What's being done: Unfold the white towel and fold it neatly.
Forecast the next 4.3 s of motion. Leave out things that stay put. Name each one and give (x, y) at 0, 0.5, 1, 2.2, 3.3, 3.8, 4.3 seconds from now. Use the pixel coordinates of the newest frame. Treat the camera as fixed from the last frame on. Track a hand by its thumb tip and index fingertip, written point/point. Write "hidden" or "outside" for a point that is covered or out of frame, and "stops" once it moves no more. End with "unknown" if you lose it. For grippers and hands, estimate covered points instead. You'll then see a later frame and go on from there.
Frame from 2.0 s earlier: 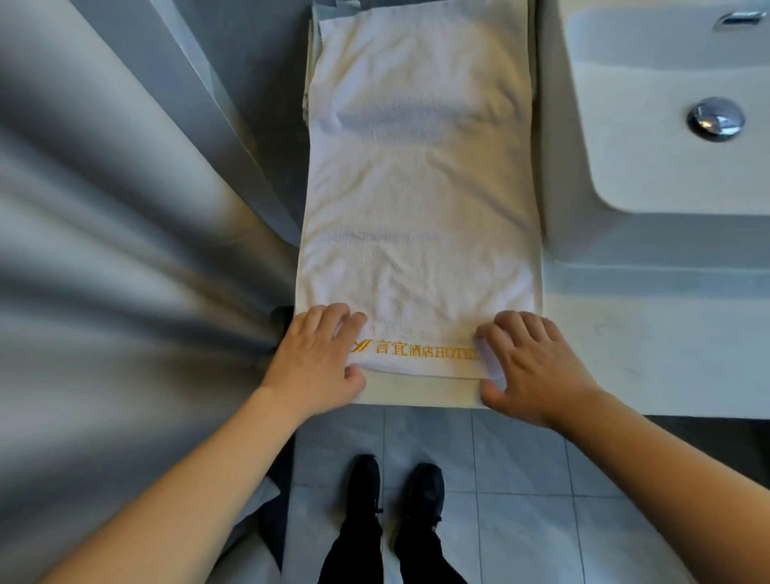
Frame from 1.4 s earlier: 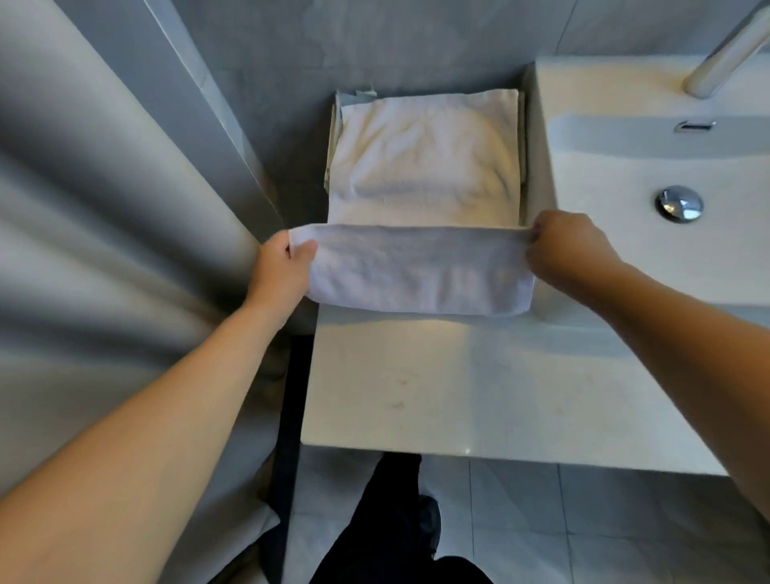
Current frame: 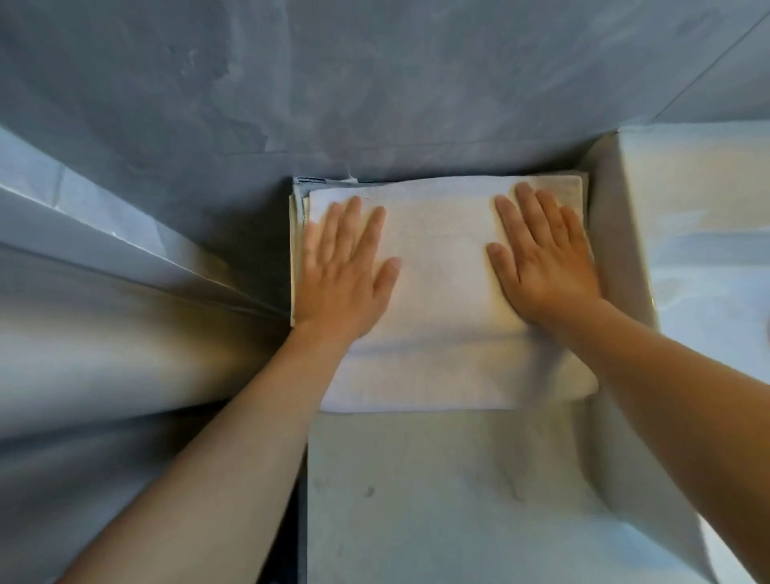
white hotel towel with gold lettering: (445, 295) (450, 283) (460, 273) (435, 243) (433, 235) stops
left hand: (392, 262)/(376, 212) (380, 407)/(382, 366) (327, 312)/(337, 333) (299, 208)/(285, 217) (543, 397)/(526, 330) outside outside
right hand: (496, 246)/(506, 201) (504, 420)/(505, 372) (587, 297)/(582, 275) (507, 240)/(520, 188) (669, 412)/(667, 346) outside outside

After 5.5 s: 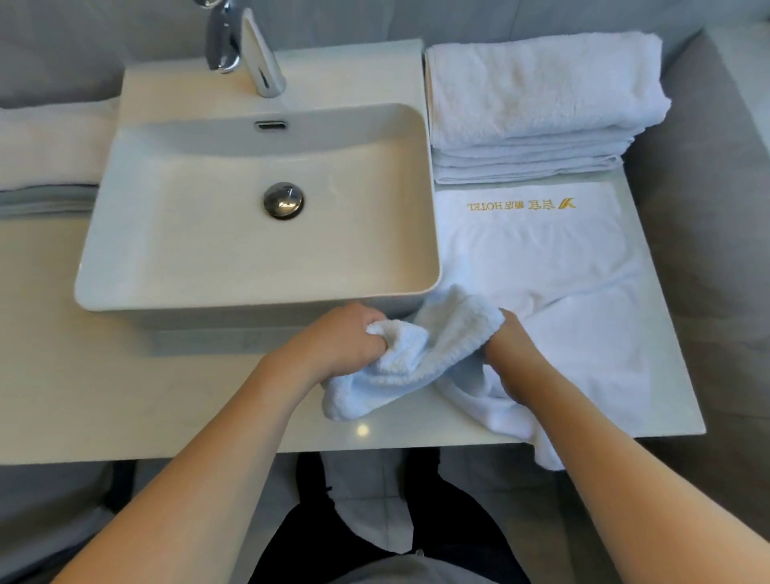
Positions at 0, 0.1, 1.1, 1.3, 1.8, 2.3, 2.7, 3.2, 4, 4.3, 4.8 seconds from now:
white towel with colored stripes: (421, 355) (376, 374) (6, 352) (26, 350) outside outside outside (9, 214) outside outside outside
left hand: (374, 345)/(376, 351) (325, 354)/(326, 358) outside outside/(2, 274) outside outside outside outside outside outside outside
right hand: (463, 328)/(454, 328) (433, 348)/(430, 344) (59, 319)/(78, 286) (66, 303)/(105, 290) (78, 282)/(74, 286) (21, 94)/(14, 95) (42, 159)/(71, 132) (40, 253)/(37, 256) (30, 243)/(28, 245) (14, 321)/(74, 306) (33, 285)/(20, 294)

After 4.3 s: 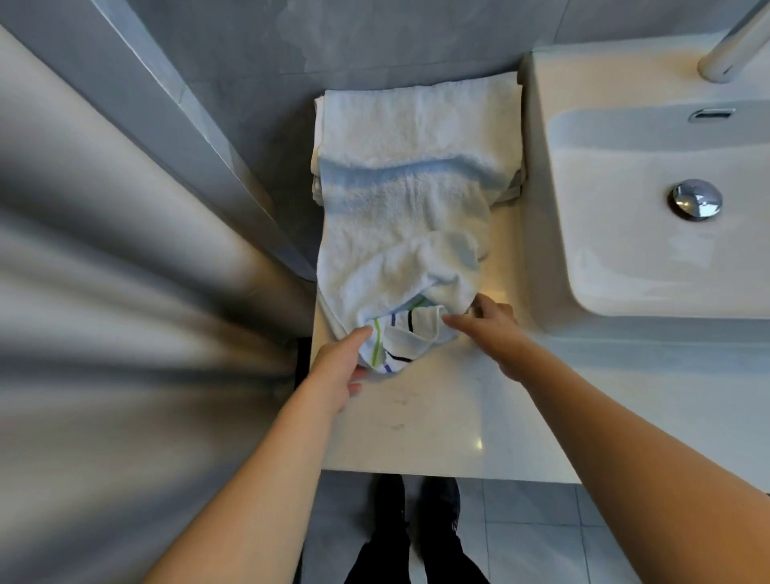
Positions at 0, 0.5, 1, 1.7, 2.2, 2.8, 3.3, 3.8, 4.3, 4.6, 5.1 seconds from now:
white towel with colored stripes: (413, 217) (408, 236) (411, 277) (413, 290) (423, 298) (426, 289) (424, 282) stops
left hand: (375, 329)/(371, 342) (385, 365)/(382, 365) (341, 454)/(340, 450) (380, 398)/(369, 353) (412, 251)/(406, 215) (413, 274)/(405, 234) (404, 234)/(393, 195) (424, 147)/(413, 116) (499, 142)/(505, 110) (380, 145)/(365, 117) (402, 267)/(396, 233)
right hand: (439, 316)/(459, 304) (477, 280)/(465, 288) (502, 395)/(509, 392) (445, 376)/(455, 350) (462, 226)/(468, 233) (478, 248)/(484, 218) (446, 247)/(453, 217) (447, 242)/(460, 207) stops

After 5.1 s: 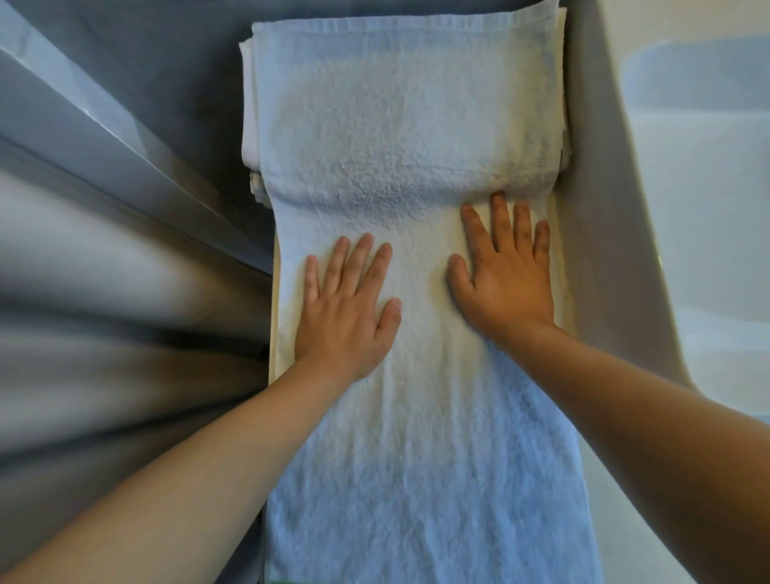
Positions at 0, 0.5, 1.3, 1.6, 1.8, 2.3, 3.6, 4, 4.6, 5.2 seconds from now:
white towel with colored stripes: (421, 313) (421, 313) (421, 313) (415, 308) (418, 329) (416, 261) (419, 194) (412, 165) (412, 155) (418, 102)
left hand: (391, 302)/(381, 249) (388, 295)/(378, 242) (313, 541)/(265, 510) (296, 562)/(266, 555) (285, 570)/(286, 552) (211, 404)/(232, 399) outside/(272, 44) (366, 286)/(363, 236) (284, 258)/(281, 270) (264, 16)/(264, 26)
right hand: (456, 258)/(470, 208) (495, 388)/(501, 328) (561, 569)/(606, 551) (575, 572)/outside (584, 562)/(568, 572) (633, 360)/(535, 397) (564, 23)/(574, 8) (458, 273)/(465, 237) (525, 275)/(516, 253) outside

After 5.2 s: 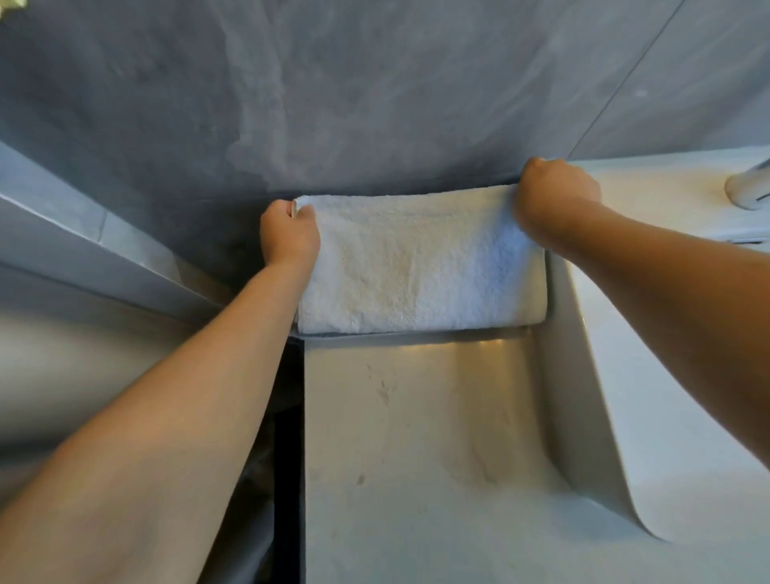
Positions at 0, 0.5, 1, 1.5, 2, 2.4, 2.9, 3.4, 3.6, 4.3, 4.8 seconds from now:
white towel with colored stripes: (421, 261) (403, 246) stops
white hotel towel with gold lettering: hidden hidden hidden outside outside outside outside outside outside outside (485, 504)
left hand: (304, 208)/(307, 222) (389, 262)/(376, 219) (490, 321)/(466, 279) outside outside outside outside outside outside outside (354, 557)/(325, 575)
right hand: (547, 191)/(542, 179) (454, 259)/(465, 220) (605, 329)/(606, 282) outside outside outside outside outside outside outside (718, 426)/(736, 470)

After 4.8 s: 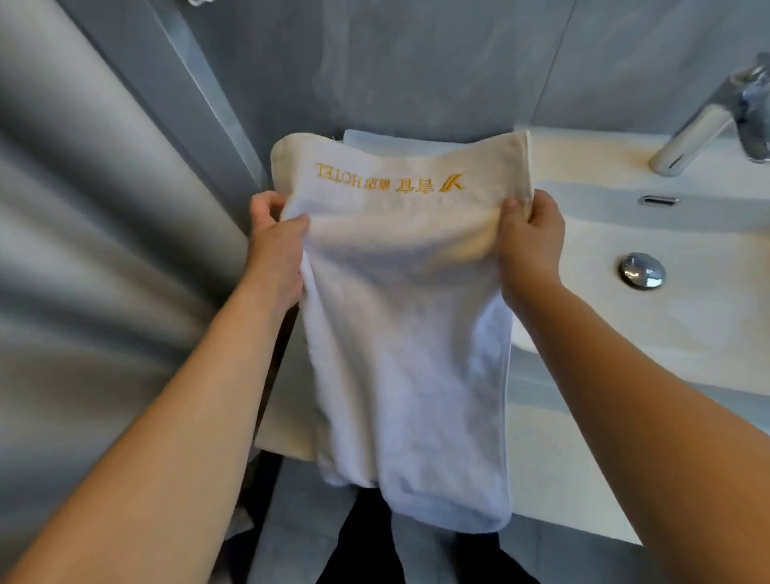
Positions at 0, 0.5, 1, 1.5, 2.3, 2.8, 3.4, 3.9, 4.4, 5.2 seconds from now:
white hotel towel with gold lettering: (407, 325) (392, 296) (403, 297) (409, 303) (415, 315) stops
left hand: (305, 224)/(289, 205) (333, 141)/(339, 129) (340, 151)/(354, 141) (337, 159)/(343, 141) (408, 211)/(413, 168) (391, 228)/(408, 203) (374, 272)/(372, 242) (375, 271)/(372, 241) (387, 281)/(378, 247) (361, 322)/(356, 286)
right hand: (515, 202)/(511, 217) (490, 148)/(497, 138) (480, 159)/(506, 122) (441, 167)/(458, 148) (447, 161)/(465, 142) (430, 175)/(461, 145) (426, 273)/(440, 253) (422, 274)/(437, 253) (408, 289)/(420, 263) (407, 286)/(421, 260)

